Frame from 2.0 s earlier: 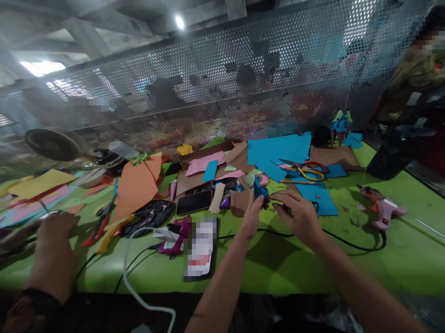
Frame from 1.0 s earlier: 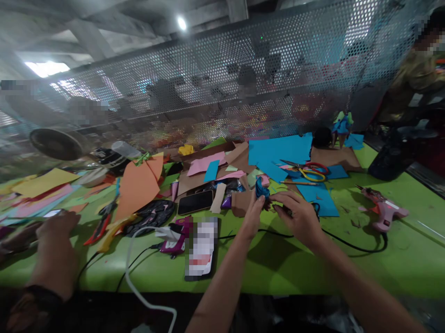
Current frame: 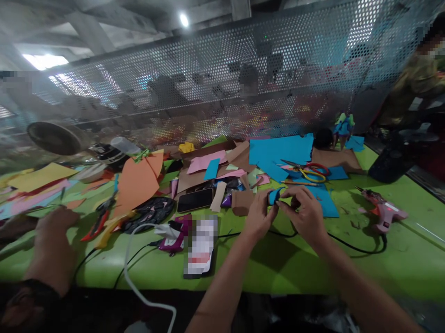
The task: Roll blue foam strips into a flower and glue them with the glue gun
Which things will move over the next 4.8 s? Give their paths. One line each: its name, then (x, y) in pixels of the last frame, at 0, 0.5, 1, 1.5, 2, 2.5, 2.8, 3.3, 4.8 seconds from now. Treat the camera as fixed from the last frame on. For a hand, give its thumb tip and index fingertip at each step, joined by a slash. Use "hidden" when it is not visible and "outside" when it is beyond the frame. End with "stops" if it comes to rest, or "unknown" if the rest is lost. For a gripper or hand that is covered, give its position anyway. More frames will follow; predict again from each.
blue foam flower: (273, 196) (272, 195) (264, 189) (264, 188) (263, 188) (264, 188) (267, 190) (271, 193) (264, 189)
left hand: (278, 204)/(275, 192) (275, 201)/(277, 193) (266, 194)/(267, 183) (265, 194)/(267, 183) (265, 194)/(268, 185) (264, 193)/(265, 182) (268, 196)/(272, 187) (272, 199)/(276, 190) (266, 195)/(269, 185)
right hand: (281, 201)/(283, 198) (284, 196)/(286, 190) (278, 203)/(271, 201) (276, 205)/(269, 200) (279, 202)/(270, 195) (278, 203)/(270, 198) (279, 201)/(273, 199) (279, 202)/(275, 205) (276, 206)/(267, 201)

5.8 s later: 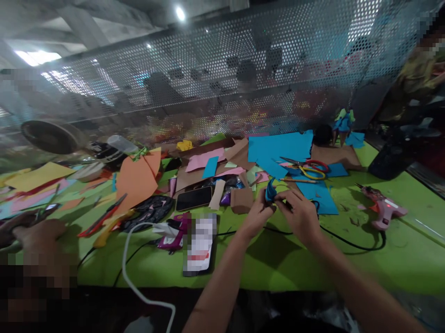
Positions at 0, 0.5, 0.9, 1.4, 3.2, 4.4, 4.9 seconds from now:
blue foam flower: (270, 192) (270, 192) (269, 192) (263, 187) hidden (263, 190) (261, 188)
left hand: (274, 205)/(275, 189) (272, 205)/(275, 193) (274, 198)/(273, 188) (266, 194)/(269, 186) unknown
right hand: (278, 200)/(274, 201) (277, 201)/(273, 202) (276, 203)/(271, 205) (282, 196)/(277, 194) (280, 196)/(278, 199) (342, 198)/(341, 197) (371, 211)/(391, 214)

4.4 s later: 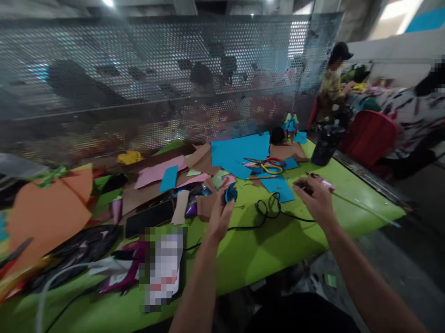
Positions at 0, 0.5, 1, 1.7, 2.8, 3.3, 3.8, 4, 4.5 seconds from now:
blue foam flower: (230, 193) (228, 192) (225, 190) (219, 192) (224, 192) stops
light pink glue gun: (322, 183) (324, 189) (301, 178) (252, 182) stops
right hand: (296, 187)/(295, 186) (317, 193)/(330, 192) (304, 185)/(299, 187) (259, 192)/(258, 195) (256, 194)/(263, 201) stops

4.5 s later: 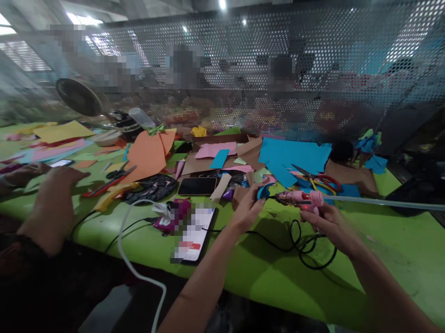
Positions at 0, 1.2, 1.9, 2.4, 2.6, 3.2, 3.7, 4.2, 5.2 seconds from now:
light pink glue gun: (305, 199) (381, 214) (381, 236) stops
right hand: (299, 211)/(303, 219) (372, 219)/(356, 221) (345, 223)/(342, 220) (271, 199)/(265, 198) (272, 198)/(267, 197) (273, 200)/(269, 203) (276, 200)/(271, 205) stops

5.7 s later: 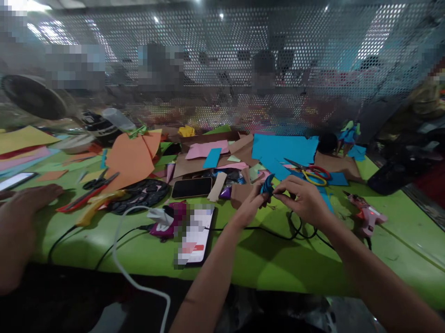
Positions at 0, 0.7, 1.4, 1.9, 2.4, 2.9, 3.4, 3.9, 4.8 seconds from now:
blue foam flower: (268, 186) (269, 188) (263, 183) (266, 184) (265, 183) (265, 184) (267, 184) (264, 183) (258, 178)
left hand: (270, 193)/(271, 184) (274, 194)/(273, 183) (266, 189)/(268, 181) (268, 191)/(268, 178) (264, 187)/(269, 179) (266, 188)/(266, 177) (266, 187)/(266, 178) (263, 185)/(265, 182) (259, 184)/(260, 183)
right hand: (276, 194)/(274, 195) (274, 194)/(272, 194) (275, 192)/(272, 193) (274, 195)/(270, 196) (274, 195)/(269, 196) (274, 195)/(269, 196) (274, 195)/(271, 197) (273, 197)/(267, 196) (364, 219)/(375, 224)

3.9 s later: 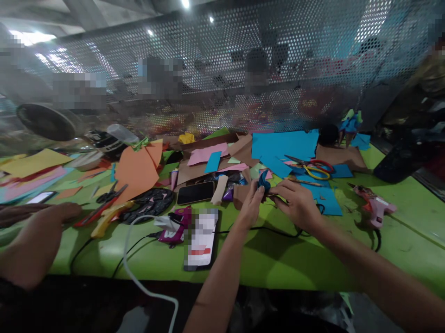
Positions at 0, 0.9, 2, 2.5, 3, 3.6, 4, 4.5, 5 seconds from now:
light pink glue gun: (376, 204) (376, 202) (309, 194) (297, 189) (294, 189) (290, 189) (292, 187) stops
right hand: (274, 195)/(267, 196) (372, 211)/(385, 215) (309, 204)/(306, 204) (293, 201)/(291, 196) unknown

